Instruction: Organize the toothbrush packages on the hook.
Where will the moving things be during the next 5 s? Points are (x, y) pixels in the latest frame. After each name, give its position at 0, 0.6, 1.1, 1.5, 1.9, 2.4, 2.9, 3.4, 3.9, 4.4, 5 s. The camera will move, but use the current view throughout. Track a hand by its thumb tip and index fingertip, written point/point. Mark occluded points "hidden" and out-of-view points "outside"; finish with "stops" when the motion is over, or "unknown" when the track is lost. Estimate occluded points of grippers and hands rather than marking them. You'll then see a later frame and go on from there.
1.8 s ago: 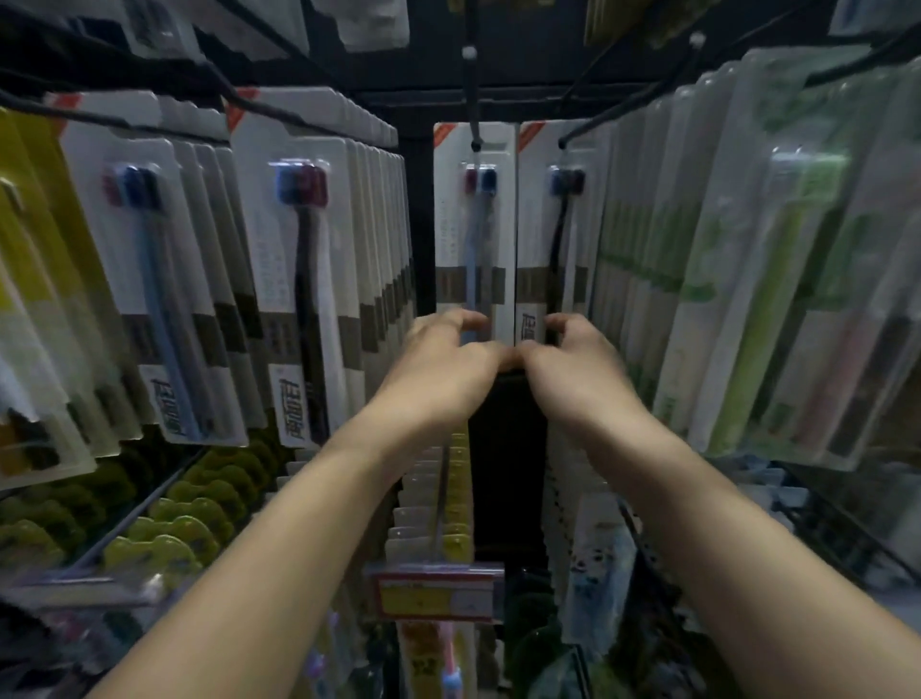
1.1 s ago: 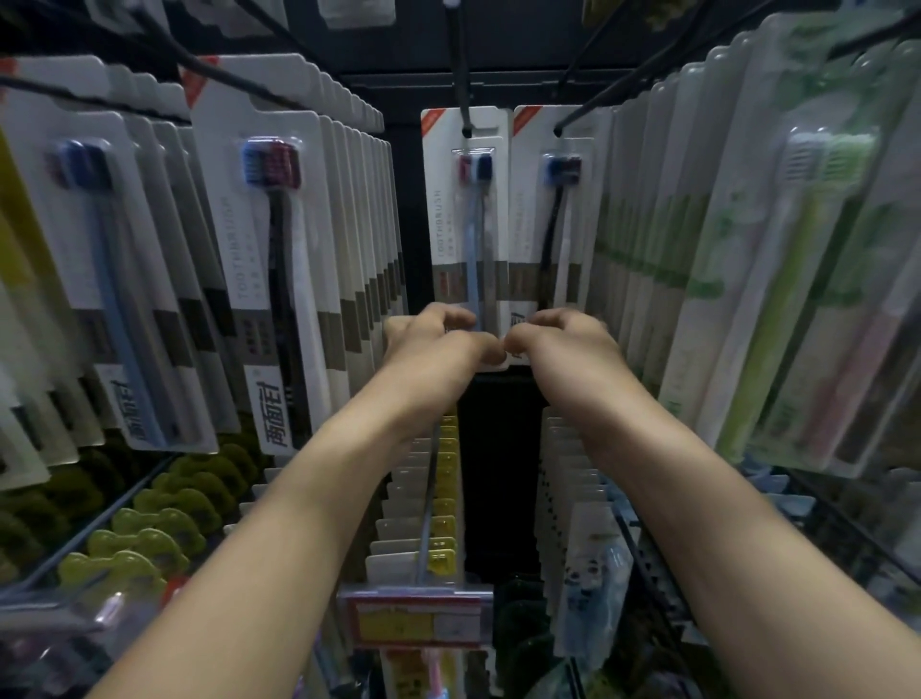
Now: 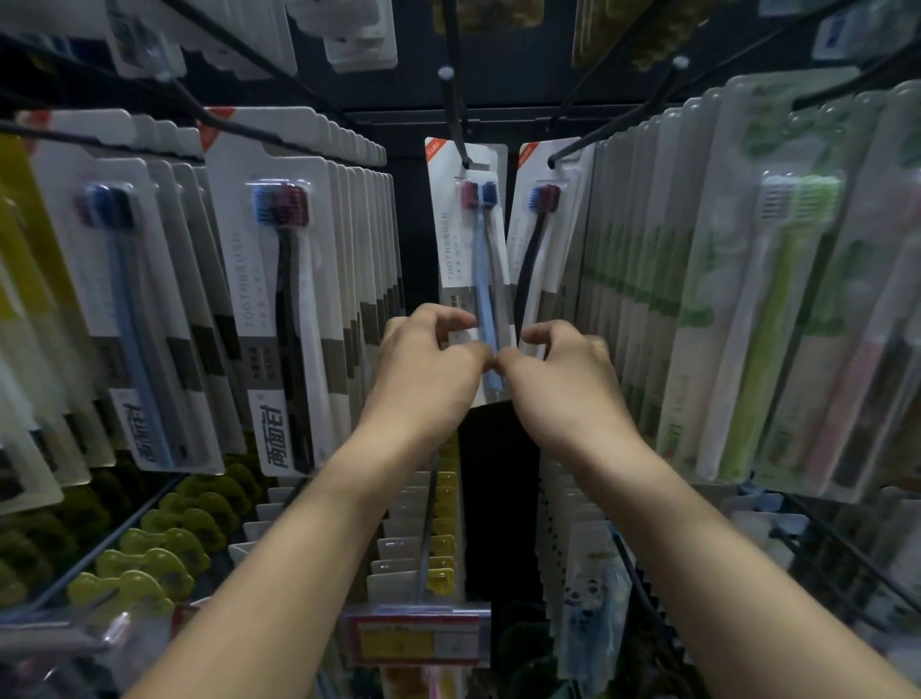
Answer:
white pack with blue and gray toothbrushes: (472, 268) (470, 273) (461, 278) (458, 277) (461, 278) (463, 280) (456, 271) (459, 280) (462, 287) (445, 302) (426, 328)
white pack with black and white toothbrushes: (541, 262) (540, 267) (540, 273) (544, 271) (545, 271) (551, 281) (553, 283) (562, 289) (568, 295) (564, 301) (618, 329)
left hand: (485, 337)/(475, 304) (479, 335)/(465, 300) (463, 318)/(438, 302) (461, 317)/(434, 299) (462, 315)/(436, 295) (459, 309)/(432, 295) (494, 250)/(439, 274) (512, 295)/(423, 279) (504, 310)/(435, 278) (498, 330)/(398, 282) (483, 401)/(362, 312)
right hand: (503, 340)/(524, 319) (504, 340)/(548, 327) (526, 318)/(538, 347) (559, 327)/(571, 317) (563, 325)/(572, 314) (552, 299)/(554, 316) (542, 300)/(563, 316) (548, 320)/(587, 323) (555, 329)/(587, 324) (553, 345)/(589, 333) (602, 393)/(647, 386)

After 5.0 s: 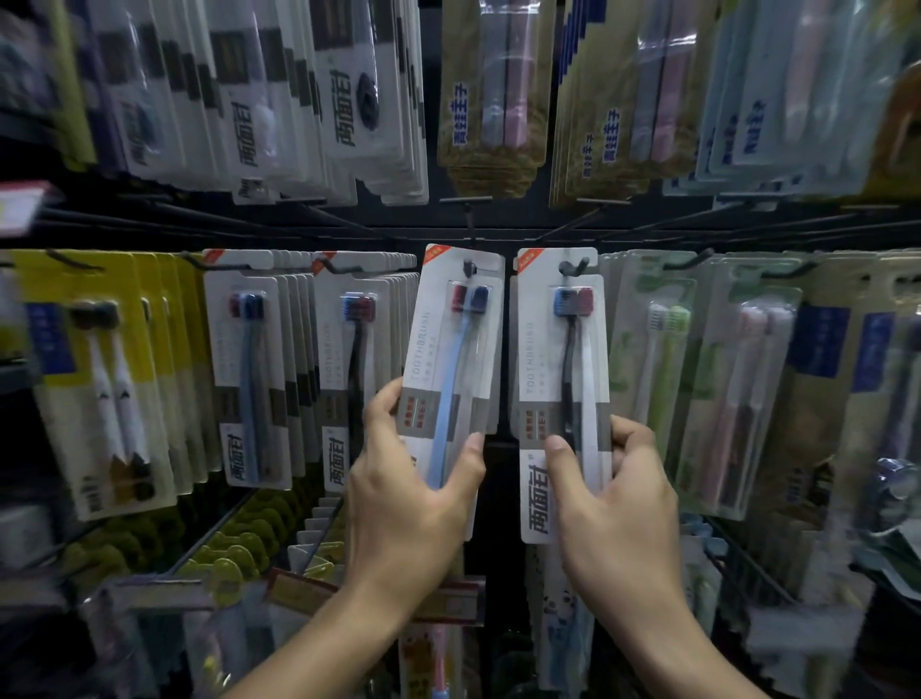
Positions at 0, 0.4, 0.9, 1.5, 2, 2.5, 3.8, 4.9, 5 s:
white pack with blue and gray toothbrushes: (448, 389) (429, 395) (387, 394) (242, 397) (180, 405) (193, 405) (243, 378) stops
white pack with black and white toothbrushes: (563, 393) (575, 404) (569, 400) (390, 411) (329, 400) (317, 402) (338, 377) stops
left hand: (481, 435)/(409, 378) (457, 459)/(389, 395) (413, 473)/(331, 394) (265, 470)/(186, 407) (202, 452)/(131, 403) (216, 438)/(144, 397) (271, 427)/(197, 392) (268, 436)/(168, 382) (268, 440)/(166, 380)
right hand: (553, 432)/(580, 429) (560, 453)/(592, 434) (550, 470)/(581, 458) (393, 502)/(438, 452) (335, 480)/(369, 447) (313, 472)/(358, 438) (363, 415)/(371, 437) (367, 428)/(388, 438) (370, 437)/(391, 442)

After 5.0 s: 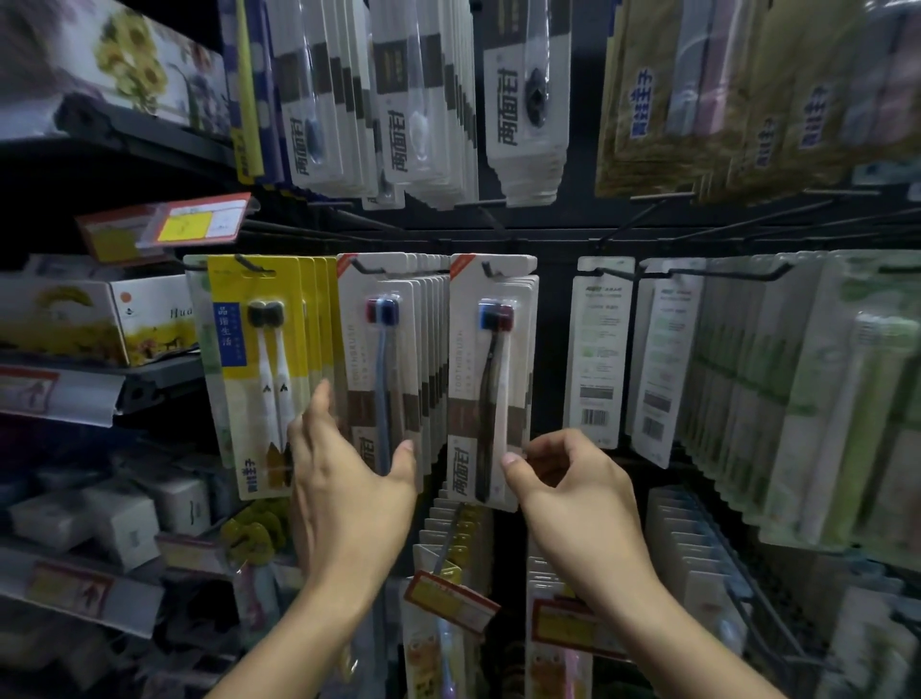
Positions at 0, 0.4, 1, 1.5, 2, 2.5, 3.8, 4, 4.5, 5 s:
green and white toothbrush pack: (599, 353) (599, 353) (599, 353) (601, 346) (602, 355) (615, 362) (625, 419) (628, 427) (645, 412) (728, 424)
green pack with pink and dark toothbrushes: (666, 360) (666, 360) (666, 360) (668, 352) (666, 356) (684, 361) (748, 422) (757, 425) (822, 420) outside
left hand: (406, 439)/(321, 376) (453, 439)/(430, 389) (633, 406)/(628, 387) (650, 423)/(626, 400) (624, 406)/(626, 384) (618, 398)/(646, 387) (616, 469)/(630, 438) (620, 498)/(627, 453) (627, 502)/(610, 450) (718, 536)/(730, 498)
right hand: (509, 445)/(528, 452) (569, 467)/(580, 457) (634, 421)/(653, 391) (625, 427)/(636, 398) (629, 418)/(640, 398) (669, 425)/(655, 386) (741, 525)/(813, 419) (755, 537)/(818, 427) (844, 533)/(892, 443) outside

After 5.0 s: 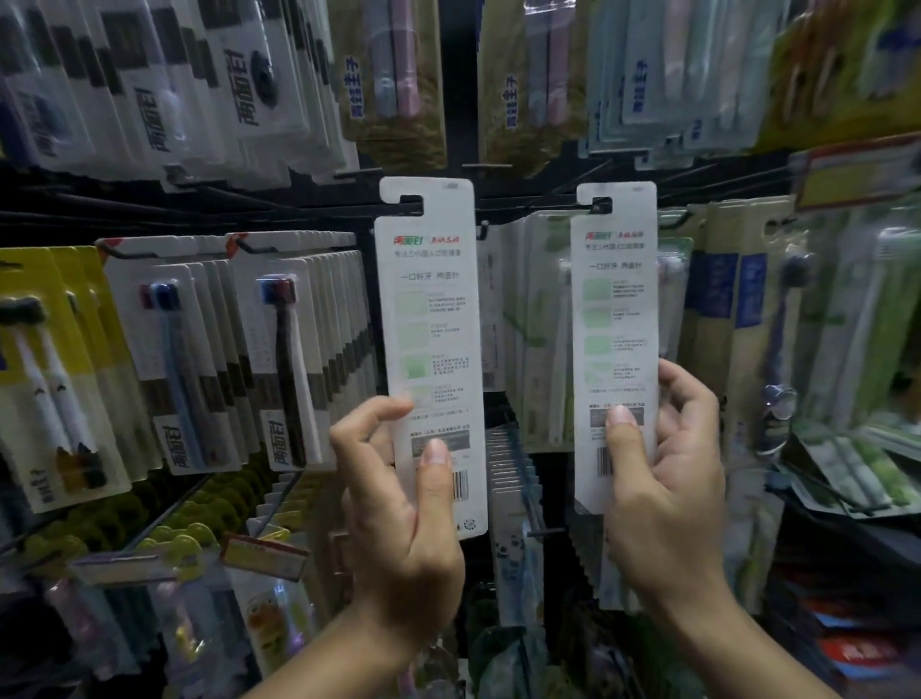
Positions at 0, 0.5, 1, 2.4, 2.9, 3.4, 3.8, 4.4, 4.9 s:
green and white toothbrush pack: (432, 357) (560, 359) (588, 350) stops
green pack with pink and dark toothbrushes: (616, 346) (686, 354) (678, 352) (672, 350) (676, 350) stops
left hand: (433, 447)/(417, 413) (547, 417)/(532, 382) (580, 405)/(564, 369) (594, 418)/(580, 391) (570, 440)/(553, 400) (490, 411)/(477, 382) (433, 396)/(428, 367) (435, 360)/(431, 340) (433, 355)/(429, 338)
right hand: (621, 407)/(648, 364) (692, 406)/(718, 369) (685, 399)/(710, 362) (683, 403)/(699, 372) (675, 404)/(719, 368) (600, 425)/(631, 376) (452, 411)/(459, 363) (445, 331)/(447, 354) (468, 344)/(483, 355)

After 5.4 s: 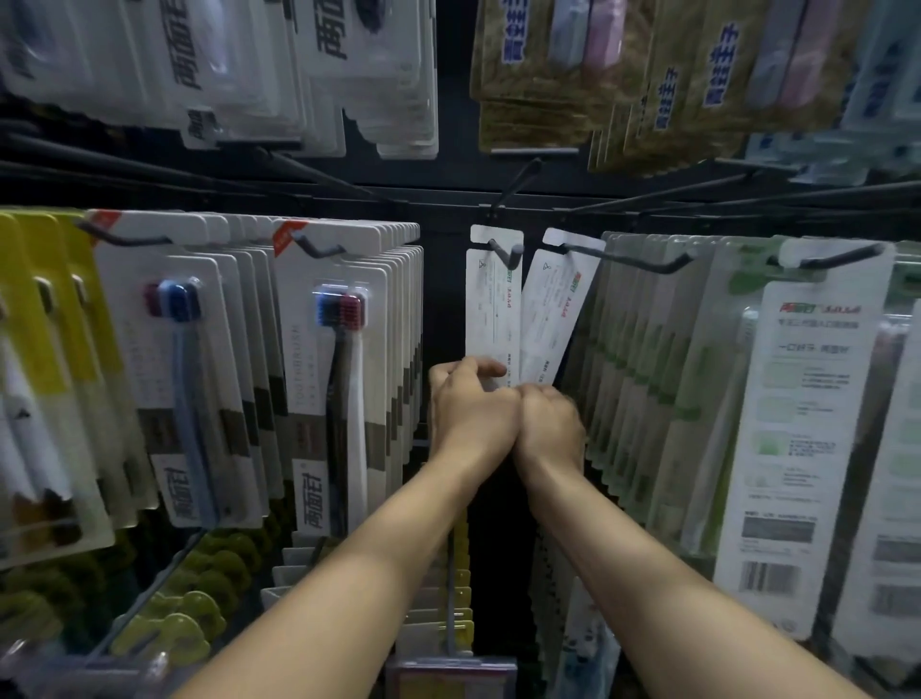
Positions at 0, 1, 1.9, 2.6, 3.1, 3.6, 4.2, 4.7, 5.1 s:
white toothbrush pack with printed back: (495, 329) (515, 385) (538, 480) (497, 547) (207, 547) (48, 479) (102, 458) (149, 434) (155, 422)
white toothbrush pack with printed back: (554, 326) (607, 391) (713, 491) (777, 582) (430, 571) (309, 488) (321, 476) (337, 447) (320, 437)
left hand: (506, 384)/(505, 361) (504, 433)/(507, 378) (507, 562)/(515, 476) (459, 656)/(477, 598) (177, 665)/(139, 612) (26, 542)/outside (73, 524)/(38, 489) (131, 489)/(63, 453) (128, 511)/(55, 461)
right hand: (524, 383)/(511, 389) (605, 467)/(641, 397) (719, 609)/(751, 489) outside/(836, 623) outside/(506, 606) (351, 606)/(378, 524) (352, 579)/(383, 514) (354, 537)/(372, 498) (348, 548)/(333, 568)

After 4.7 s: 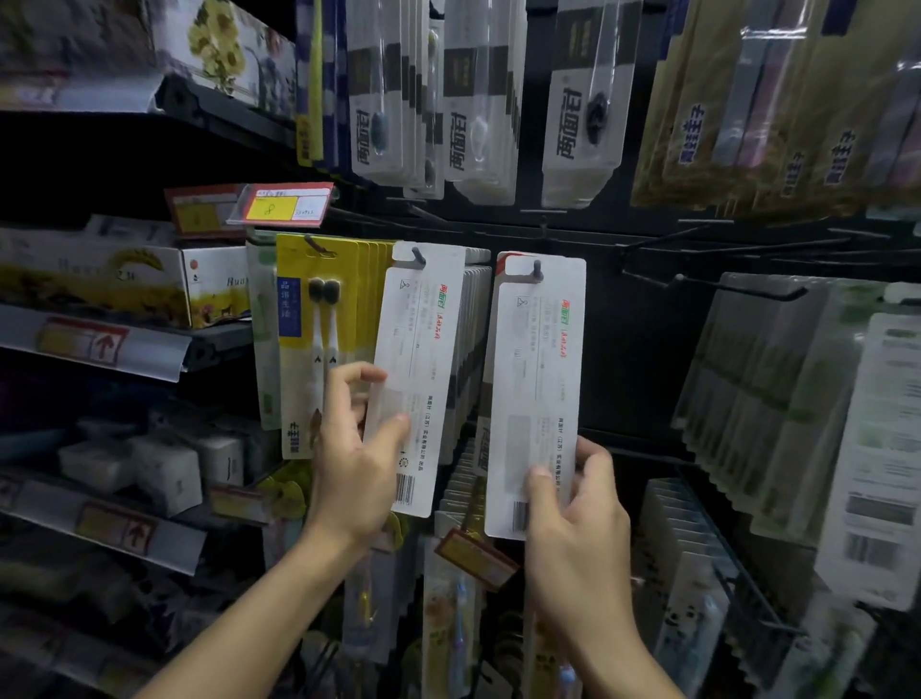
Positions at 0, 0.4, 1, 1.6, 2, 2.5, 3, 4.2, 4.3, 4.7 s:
green and white toothbrush pack: (885, 447) (885, 447) (885, 447) (885, 447) (885, 447) (890, 431) (899, 444) outside outside outside
left hand: (403, 408)/(387, 377) (399, 422)/(366, 385) (414, 447)/(401, 416) (718, 474)/(731, 454) (846, 504)/(864, 471) (882, 487)/(859, 468) (885, 519)/(882, 492) outside outside outside/(910, 481)
right hand: (539, 459)/(550, 438) (529, 470)/(517, 482) (591, 485)/(594, 460) (810, 505)/(808, 482) outside outside outside outside outside outside

